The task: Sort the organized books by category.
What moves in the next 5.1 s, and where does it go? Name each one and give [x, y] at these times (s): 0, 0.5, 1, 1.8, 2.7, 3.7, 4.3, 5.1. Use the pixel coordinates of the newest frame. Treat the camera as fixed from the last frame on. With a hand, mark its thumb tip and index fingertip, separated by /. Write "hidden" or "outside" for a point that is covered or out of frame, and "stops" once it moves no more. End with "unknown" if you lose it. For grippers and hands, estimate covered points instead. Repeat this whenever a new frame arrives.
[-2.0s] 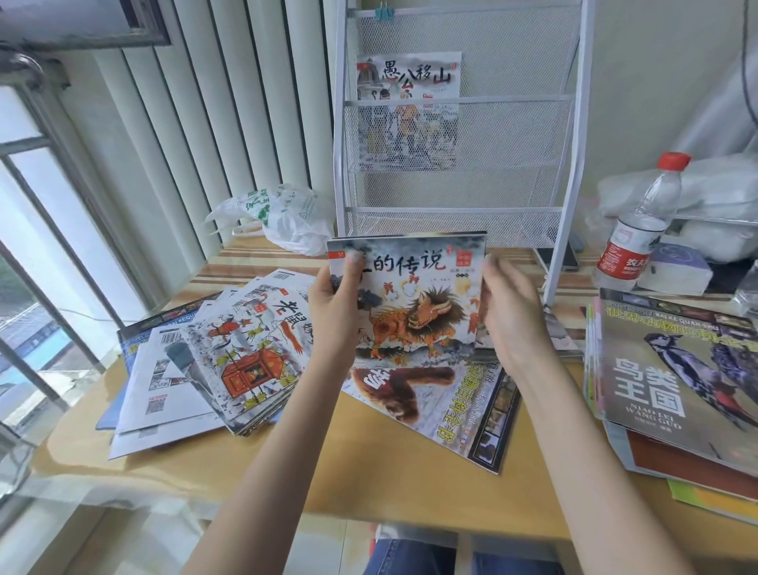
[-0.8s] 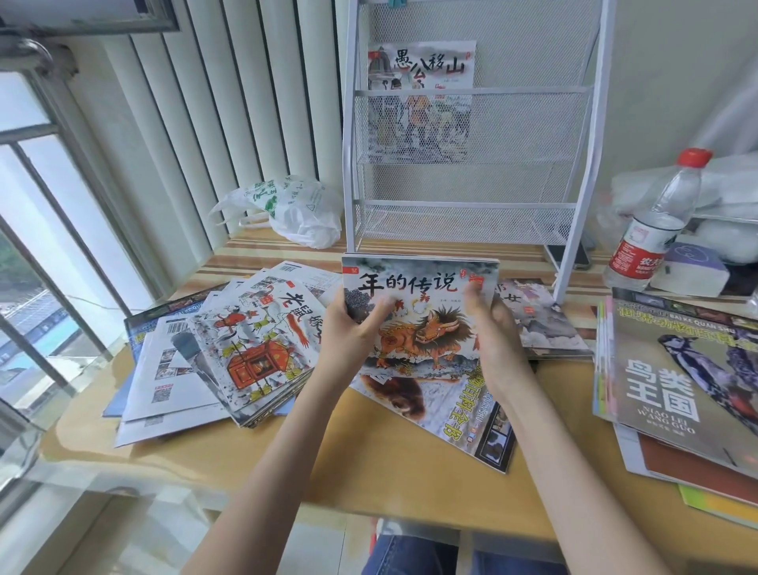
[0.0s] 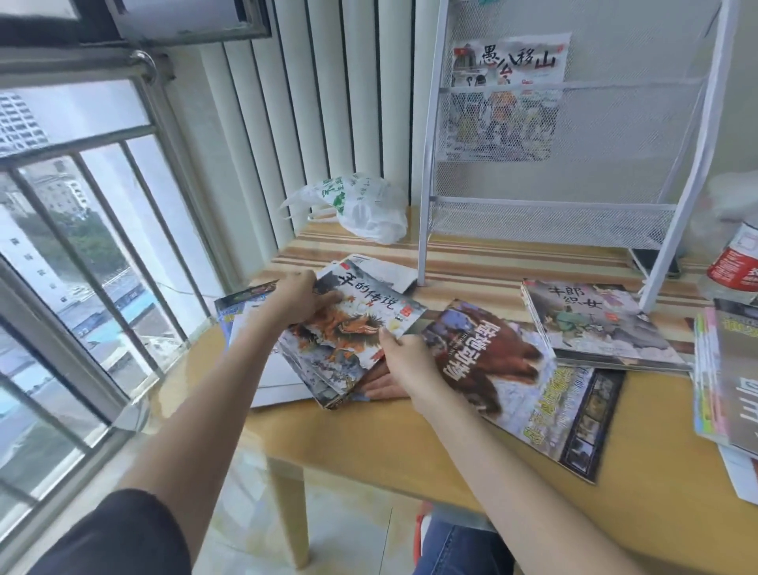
Legend of Nian picture books with orange beast cover: [349, 326] [347, 328] [389, 252] [501, 306] [581, 314] [587, 283] [584, 283] [485, 232]
Cowherd and Weaver Girl picture books: [598, 322] [598, 322] [598, 322] [598, 322] [581, 362] hidden hidden hidden
left hand: [340, 296]/[310, 295] [352, 297]/[307, 301] [372, 228]/[363, 231] [474, 276]/[471, 288] [559, 280]/[514, 284] [565, 245]/[528, 219] [499, 301]/[493, 310] [446, 206]/[446, 213]
right hand: [377, 330]/[375, 351] [386, 329]/[381, 356] [423, 277]/[430, 273] [521, 300]/[539, 301] [603, 296]/[665, 295] [656, 254]/[646, 256] [639, 251]/[639, 257] [527, 198]/[526, 205]

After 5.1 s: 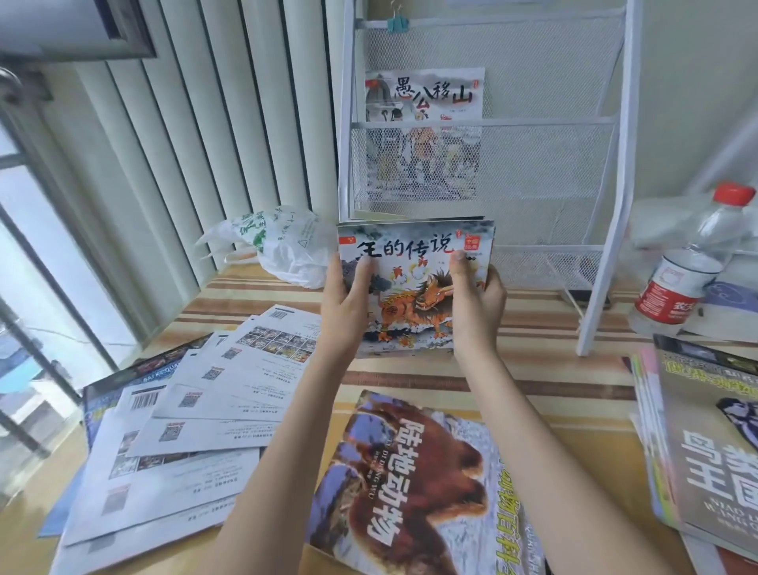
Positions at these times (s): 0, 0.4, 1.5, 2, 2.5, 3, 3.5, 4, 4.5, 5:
Legend of Nian picture books with orange beast cover: [412, 287] [394, 304] stops
Mulan picture books with white backs: [201, 421] [201, 421] [229, 407] [206, 432] [198, 448] [203, 451] [207, 473] [219, 467] [230, 386] [385, 348]
left hand: [366, 258]/[368, 263] [356, 284]/[329, 276] [182, 376]/[160, 371] [142, 390]/[131, 384] [107, 400]/[107, 384] [152, 413]/[133, 381] [145, 411]/[141, 387] [193, 414]/[177, 383] [182, 389]/[196, 388] [249, 300]/[305, 287]
right hand: [453, 249]/[455, 251] [446, 286]/[434, 289] [261, 391]/[266, 354] [210, 448]/[209, 411] [194, 438]/[231, 372] [236, 381]/[270, 340] [233, 410]/[250, 365] [278, 386]/[260, 360] [283, 369]/[282, 377] [426, 329]/[437, 306]

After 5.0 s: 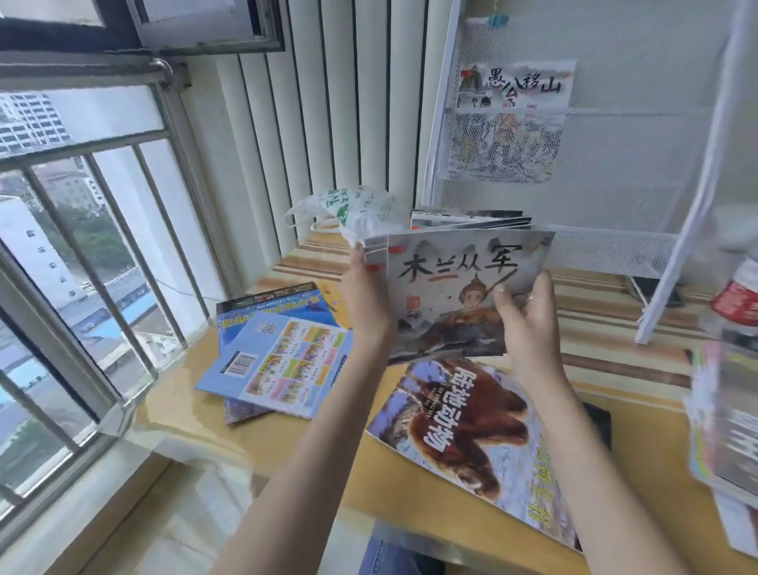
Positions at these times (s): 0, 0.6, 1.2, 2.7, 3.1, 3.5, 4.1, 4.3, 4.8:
Mulan picture books with white backs: [456, 294] [490, 325] [468, 275] stops
light blue idiom chain book: [282, 363] [282, 363] [282, 363] [299, 365] [353, 331] [488, 319] outside outside outside
bird encyclopedia with woodpecker cover: [737, 421] [737, 421] [737, 421] [737, 421] [737, 421] [737, 421] [737, 421] [737, 421] outside
left hand: [354, 241]/[395, 239] [447, 285]/[427, 280] [448, 301]/[414, 280] [364, 393]/[333, 334] [339, 390]/[326, 324] [416, 270]/[421, 309] outside outside/[746, 356] [702, 382]/[665, 330]
right hand: [493, 286]/[504, 269] [524, 307]/[508, 298] [496, 288]/[527, 266] [353, 340]/[354, 324] [397, 293]/[387, 293] [504, 311]/[498, 304] outside outside outside

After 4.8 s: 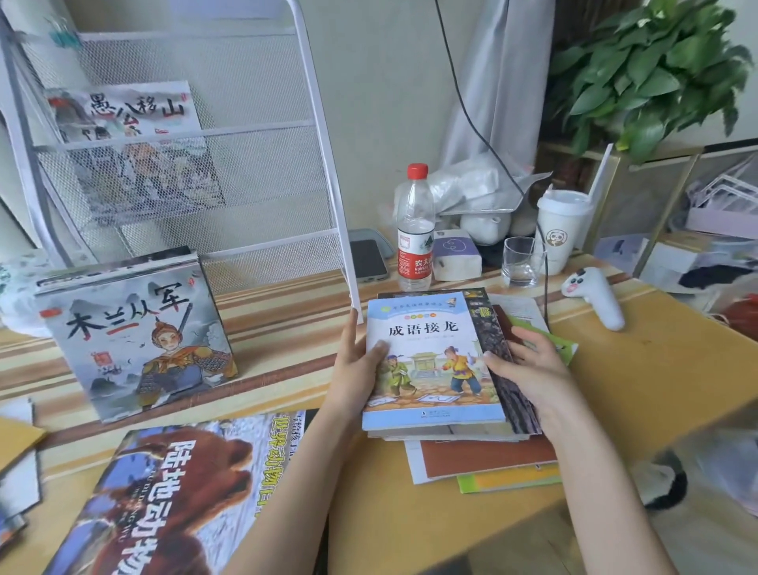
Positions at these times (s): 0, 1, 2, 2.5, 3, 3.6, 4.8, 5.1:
light blue idiom chain book: [426, 359] [447, 377] [433, 374] [433, 374] [433, 374] [433, 374] [383, 323] [334, 298]
bird encyclopedia with woodpecker cover: [497, 362] [487, 219] [220, 474] [194, 442] [204, 467] [200, 509] [167, 508] [167, 508]
stack of pastel idiom books: [438, 433] [438, 433] [438, 433] [438, 433] [438, 433] [438, 433] [367, 232] [316, 210]
left hand: [386, 344]/[357, 309] [405, 341]/[392, 304] [87, 471]/[61, 465] [105, 433]/[93, 389] [162, 395]/[183, 352] [218, 414]/[246, 387] [373, 305]/[325, 258] [331, 287]/[271, 250]
right hand: [478, 355]/[505, 326] [542, 237]/[562, 186] [263, 388]/[232, 383] [263, 365]/[278, 348] [245, 363]/[260, 351] [305, 364]/[315, 380] [421, 306]/[425, 281] [380, 275]/[385, 255]

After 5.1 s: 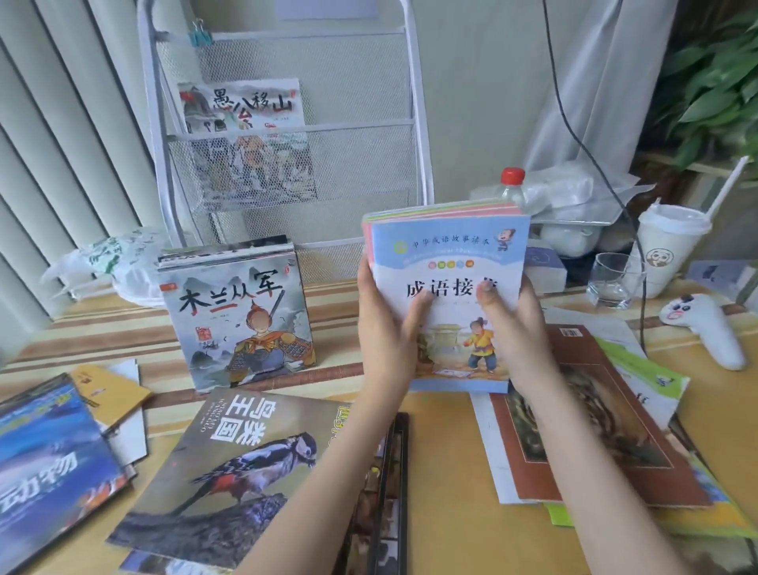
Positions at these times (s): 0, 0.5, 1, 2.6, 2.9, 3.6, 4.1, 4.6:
light blue idiom chain book: [448, 302] [377, 282] [375, 281] [369, 284] stops
stack of pastel idiom books: [441, 211] [367, 205] stops
brown carnivore encyclopedia with lion cover: [586, 415] [586, 415] [586, 415] [409, 369] [383, 340] [341, 391] [284, 474] [236, 488]
left hand: [428, 289]/[371, 246] [361, 278]/[327, 271] [362, 281]/[331, 254] [339, 308]/[386, 314] [332, 372]/[331, 355] [256, 337]/[283, 358] [214, 413]/[212, 418] [145, 430]/[152, 413]
right hand: [478, 282]/[483, 261] [400, 269]/[424, 267] [473, 290]/[489, 285] [473, 354]/[482, 339] [454, 346]/[465, 339] [417, 347]/[403, 319] [338, 372]/[299, 368] [288, 392]/[263, 380]

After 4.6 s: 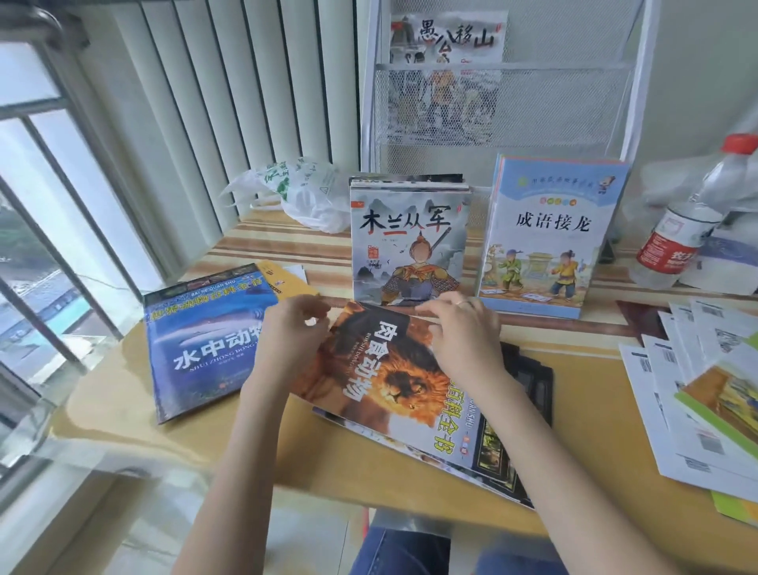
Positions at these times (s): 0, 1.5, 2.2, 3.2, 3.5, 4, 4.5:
bird encyclopedia with woodpecker cover: [521, 370] [521, 370] hidden [583, 138] hidden hidden hidden
brown carnivore encyclopedia with lion cover: [397, 382] [416, 416] [438, 473] [654, 289] hidden hidden hidden
blue aquatic animal encyclopedia: [211, 341] [384, 316] [426, 390] [504, 262] [504, 291] [507, 251] [494, 331]
land animal encyclopedia with bear cover: [420, 431] [420, 431] hidden [667, 94] hidden hidden hidden
left hand: [323, 318]/[328, 307] [378, 244]/[388, 228] [443, 379]/[455, 319] [482, 245]/[460, 204] [477, 193]/[461, 183] [462, 225]/[450, 215] [425, 284]/[410, 296]
right hand: [438, 320]/[417, 304] [454, 326]/[469, 300] [496, 419]/[533, 356] [628, 218]/[619, 209] [654, 196]/[591, 191] [544, 251]/[561, 238] [534, 295]/[551, 268]

